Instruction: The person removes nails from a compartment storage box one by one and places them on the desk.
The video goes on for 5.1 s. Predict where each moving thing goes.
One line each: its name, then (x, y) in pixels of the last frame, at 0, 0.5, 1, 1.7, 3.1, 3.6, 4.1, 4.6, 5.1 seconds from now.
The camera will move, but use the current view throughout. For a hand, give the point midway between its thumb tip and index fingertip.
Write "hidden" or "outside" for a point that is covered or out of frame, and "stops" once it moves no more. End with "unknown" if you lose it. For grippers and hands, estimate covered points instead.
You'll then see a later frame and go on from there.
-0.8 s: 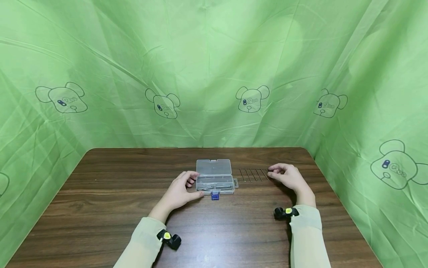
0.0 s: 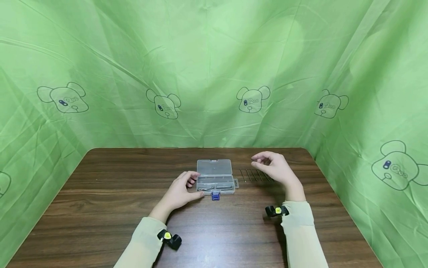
thin metal nail: hidden hidden hidden hidden hidden hidden (215, 185) (218, 179) (226, 169)
right hand: (252, 163) (229, 168) (216, 174) (216, 185) (217, 186) (217, 187) (219, 185) (222, 179) (231, 171)

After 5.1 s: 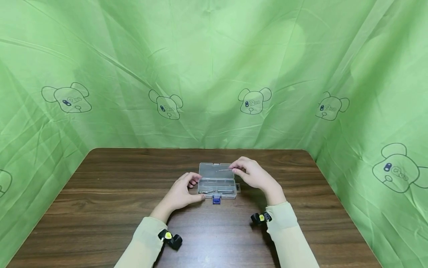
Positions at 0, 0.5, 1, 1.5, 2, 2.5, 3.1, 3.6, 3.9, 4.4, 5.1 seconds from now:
thin metal nail: (226, 170) (243, 159) (262, 160) (277, 168) (278, 174) stops
right hand: (231, 171) (247, 163) (266, 166) (281, 174) (283, 179) (282, 180) (282, 181) (282, 181) (281, 181) (281, 175) (251, 170)

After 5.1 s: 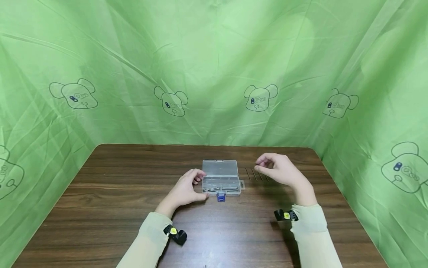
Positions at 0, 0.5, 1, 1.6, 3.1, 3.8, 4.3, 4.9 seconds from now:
thin metal nail: hidden hidden hidden hidden (210, 180) (216, 173) (220, 170) (249, 163)
right hand: (256, 168) (216, 179) (210, 187) (209, 191) (208, 183) (215, 174) (221, 173) (251, 166)

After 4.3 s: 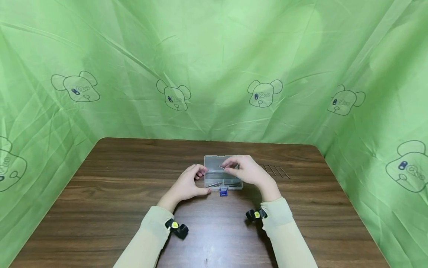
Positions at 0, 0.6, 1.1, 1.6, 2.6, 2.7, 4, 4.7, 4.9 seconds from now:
thin metal nail: (223, 166) (252, 159) (283, 157) (290, 164) (290, 170) (290, 170) (290, 170) hidden hidden
right hand: (223, 169) (254, 163) (284, 160) (292, 167) (291, 172) (291, 172) (292, 170) (281, 162) (275, 160)

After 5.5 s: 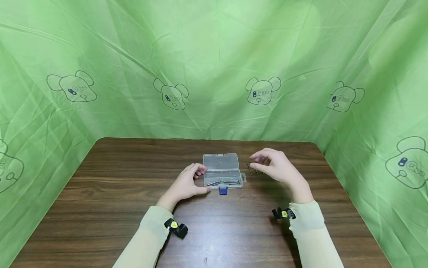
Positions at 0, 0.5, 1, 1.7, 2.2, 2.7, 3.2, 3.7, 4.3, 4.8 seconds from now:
thin metal nail: hidden hidden hidden hidden hidden hidden (210, 173) (213, 169) (228, 159) (250, 169)
right hand: (251, 163) (225, 175) (211, 182) (208, 186) (209, 187) (208, 184) (210, 175) (212, 170) (228, 162) (251, 174)

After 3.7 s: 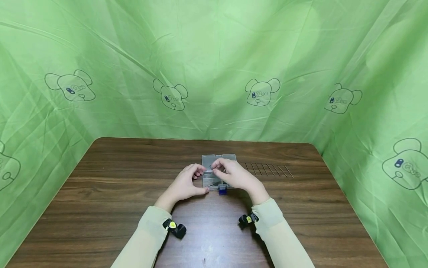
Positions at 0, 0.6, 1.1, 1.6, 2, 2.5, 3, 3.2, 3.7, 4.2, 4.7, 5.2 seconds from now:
thin metal nail: (213, 169) (227, 160) (249, 170) (253, 180) (254, 185) (253, 186) (254, 188) (255, 191) (255, 191) (255, 191) hidden hidden
right hand: (212, 170) (227, 163) (250, 175) (254, 184) (253, 187) (253, 188) (253, 188) (253, 188) (250, 185) (227, 174) (212, 179) (211, 184)

